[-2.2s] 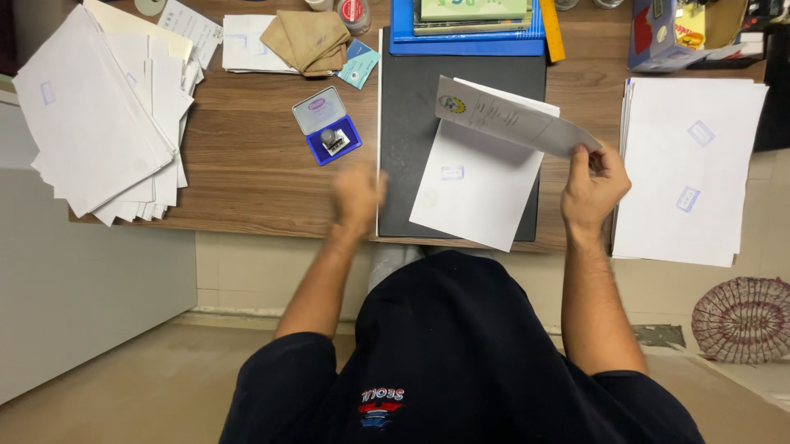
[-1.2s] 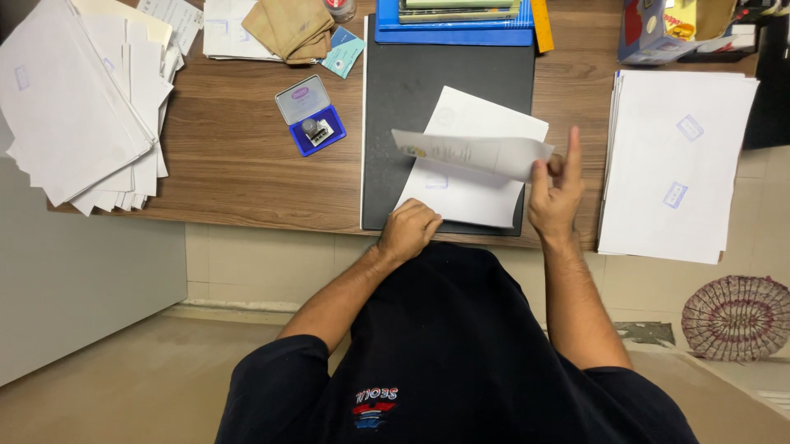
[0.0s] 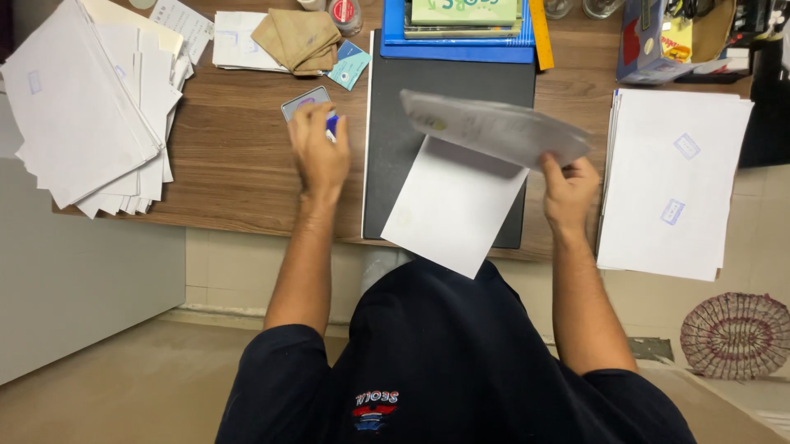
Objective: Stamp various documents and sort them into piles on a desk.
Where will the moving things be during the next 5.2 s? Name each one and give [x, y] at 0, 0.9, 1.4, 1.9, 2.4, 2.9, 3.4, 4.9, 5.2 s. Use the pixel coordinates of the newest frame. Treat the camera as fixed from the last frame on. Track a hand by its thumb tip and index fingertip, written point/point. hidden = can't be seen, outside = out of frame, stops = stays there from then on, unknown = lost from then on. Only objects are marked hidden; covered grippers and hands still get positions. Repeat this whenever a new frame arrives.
small rubber stamp: [330, 136] [326, 137] [465, 172] [406, 156] [323, 138] [318, 140] [318, 140] [318, 140] [329, 136]
left hand: [345, 119]/[332, 105] [326, 135]/[316, 133] [458, 175]/[457, 167] [398, 154]/[394, 154] [351, 154]/[330, 133] [432, 253]/[442, 241] [448, 246]/[446, 243] [389, 122]/[382, 110] [329, 129]/[306, 128]
right hand: [543, 156]/[541, 159] [549, 147]/[551, 145] [554, 148]/[553, 146] [542, 147]/[541, 142] [544, 147]/[542, 144] [545, 146]/[542, 145] [541, 154]/[538, 154] [507, 171]/[504, 171] [541, 157]/[536, 161]

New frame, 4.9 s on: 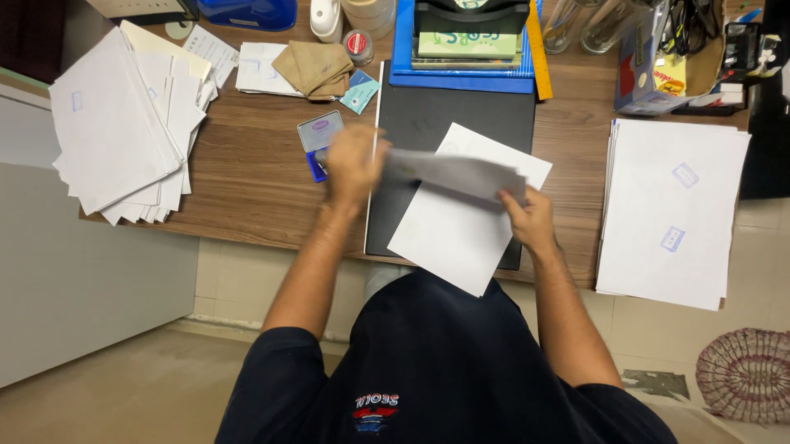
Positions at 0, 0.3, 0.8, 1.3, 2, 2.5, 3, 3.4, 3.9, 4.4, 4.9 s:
small rubber stamp: [322, 159] [332, 155] [411, 179] [450, 202] [336, 157] [325, 156] stops
set of white documents with a colored logo: [467, 203] [470, 195] [475, 187] [480, 191] [455, 190] [457, 189] [447, 193] [448, 191] [447, 197] [460, 186] [457, 183]
left hand: [384, 143]/[378, 132] [333, 148]/[312, 147] [407, 179]/[393, 176] [454, 204]/[442, 201] [337, 152]/[322, 152] [412, 231]/[408, 202] [403, 263]/[412, 255] [399, 234]/[402, 231] [429, 179]/[427, 177] [342, 140]/[328, 124] [326, 148]/[312, 153]
right hand: [499, 193]/[496, 194] [530, 182]/[526, 185] [535, 177]/[530, 179] [526, 180]/[523, 184] [510, 176]/[510, 173] [508, 175]/[508, 169] [496, 170]/[497, 165] [513, 174]/[513, 167] [503, 188]/[492, 183] [522, 178]/[518, 175] [522, 176]/[521, 173]

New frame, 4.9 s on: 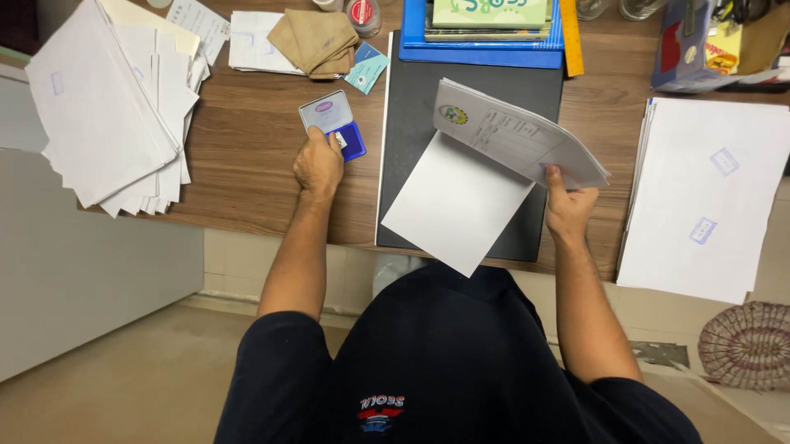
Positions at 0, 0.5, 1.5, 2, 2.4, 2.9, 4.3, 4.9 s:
small rubber stamp: [337, 141] [338, 142] [442, 185] [342, 142] [336, 146] stops
set of white documents with a colored logo: [479, 173] [472, 173] [479, 166] [481, 172] [475, 174] [473, 174] [462, 162] [467, 156]
left hand: [334, 133]/[319, 139] [334, 135]/[320, 140] [447, 184]/[434, 183] [349, 140]/[325, 125] [436, 254]/[446, 220] [439, 265]/[450, 246] [458, 219]/[461, 212] [462, 171]/[454, 169]
right hand: [551, 166]/[549, 162] [542, 164]/[541, 161] [545, 167]/[543, 162] [549, 165]/[545, 160] [544, 160]/[541, 155] [539, 158]/[536, 153] [515, 168]/[513, 163] [501, 186]/[498, 173]

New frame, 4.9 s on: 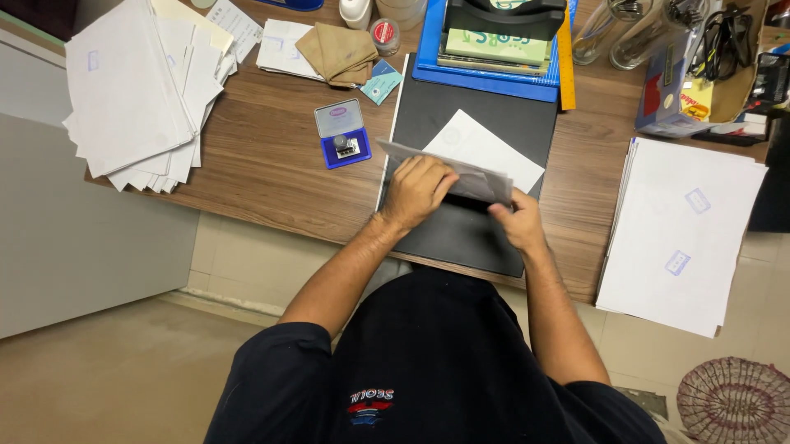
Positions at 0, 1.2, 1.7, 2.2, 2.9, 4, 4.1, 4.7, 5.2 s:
set of white documents with a colored logo: [463, 166] [498, 201] [490, 189] [513, 192] [473, 201] [654, 250] [666, 250] [670, 247] [678, 248]
left hand: [455, 177]/[448, 173] [439, 211]/[436, 194] [431, 198]/[438, 186] [430, 181]/[439, 168] [419, 203]/[424, 194] [563, 255]/[564, 232] [575, 259]/[579, 232] [587, 233]/[565, 206] [608, 253]/[573, 219]
right hand: [493, 201]/[492, 189] [535, 214]/[523, 212] [544, 206]/[561, 194] [545, 203]/[544, 194] [505, 226]/[505, 218] [665, 279]/[681, 263] [670, 283]/[687, 266] [687, 249]/[719, 235] [691, 249]/[708, 238]

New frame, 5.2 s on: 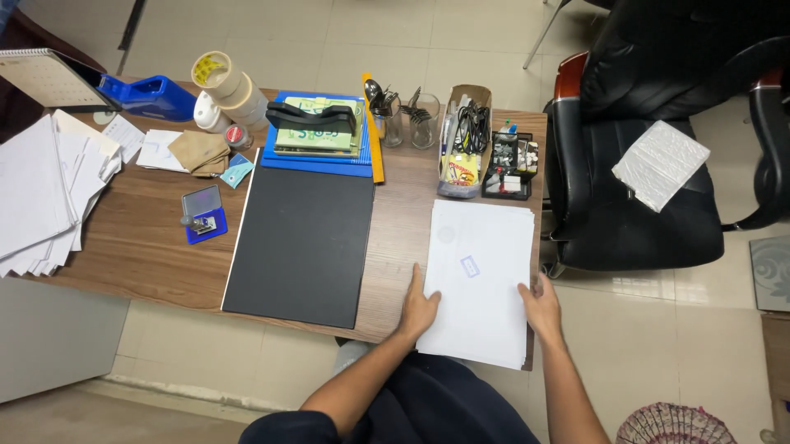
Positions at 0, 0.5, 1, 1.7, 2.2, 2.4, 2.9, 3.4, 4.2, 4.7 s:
set of white documents with a colored logo: [476, 282] [484, 280] [462, 274] stops
white document with a purple stamp mark: [27, 191] [27, 191] [27, 191] [27, 191] [27, 191] [27, 191] [27, 191] [27, 191] [38, 218] [41, 233]
left hand: [438, 294]/[412, 265] [449, 312]/[425, 277] [420, 306]/[401, 275] [337, 315]/[341, 303] [325, 314]/[330, 304] [325, 317]/[329, 307] [272, 282]/[280, 279] [123, 267]/[104, 255] [119, 258]/[121, 256] [139, 263]/[130, 264]
right hand: [520, 285]/[543, 273] [514, 294]/[539, 279] [522, 282]/[546, 270] [367, 297]/[371, 283] [352, 291]/[355, 278] [351, 288]/[353, 276] [318, 269]/[320, 261] [242, 275]/[245, 267] [227, 264]/[232, 257] [224, 263]/[228, 256]

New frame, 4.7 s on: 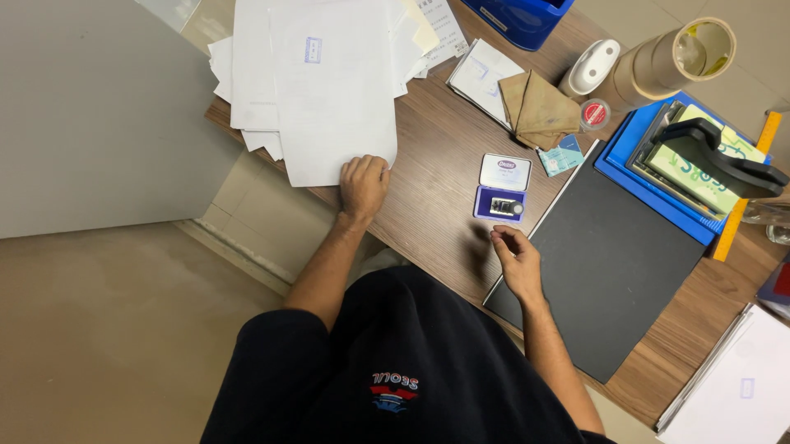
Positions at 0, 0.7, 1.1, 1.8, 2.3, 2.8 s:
small rubber stamp: [505, 207] [505, 207] [507, 203] [510, 197] [516, 201] [574, 284]
white document with a purple stamp mark: [334, 86] [443, 194] [491, 171] [577, 282] [600, 286] [621, 298]
left hand: [388, 170]/[384, 168] [478, 264]/[474, 264] [469, 291]/[459, 287] [511, 218]/[516, 184] [511, 202]/[501, 193] [563, 286]/[555, 278]
right hand: [497, 239]/[496, 229] [474, 218]/[468, 215] [524, 213]/[521, 209] [568, 321]/[569, 318] [583, 318]/[585, 315] [585, 313]/[582, 311]

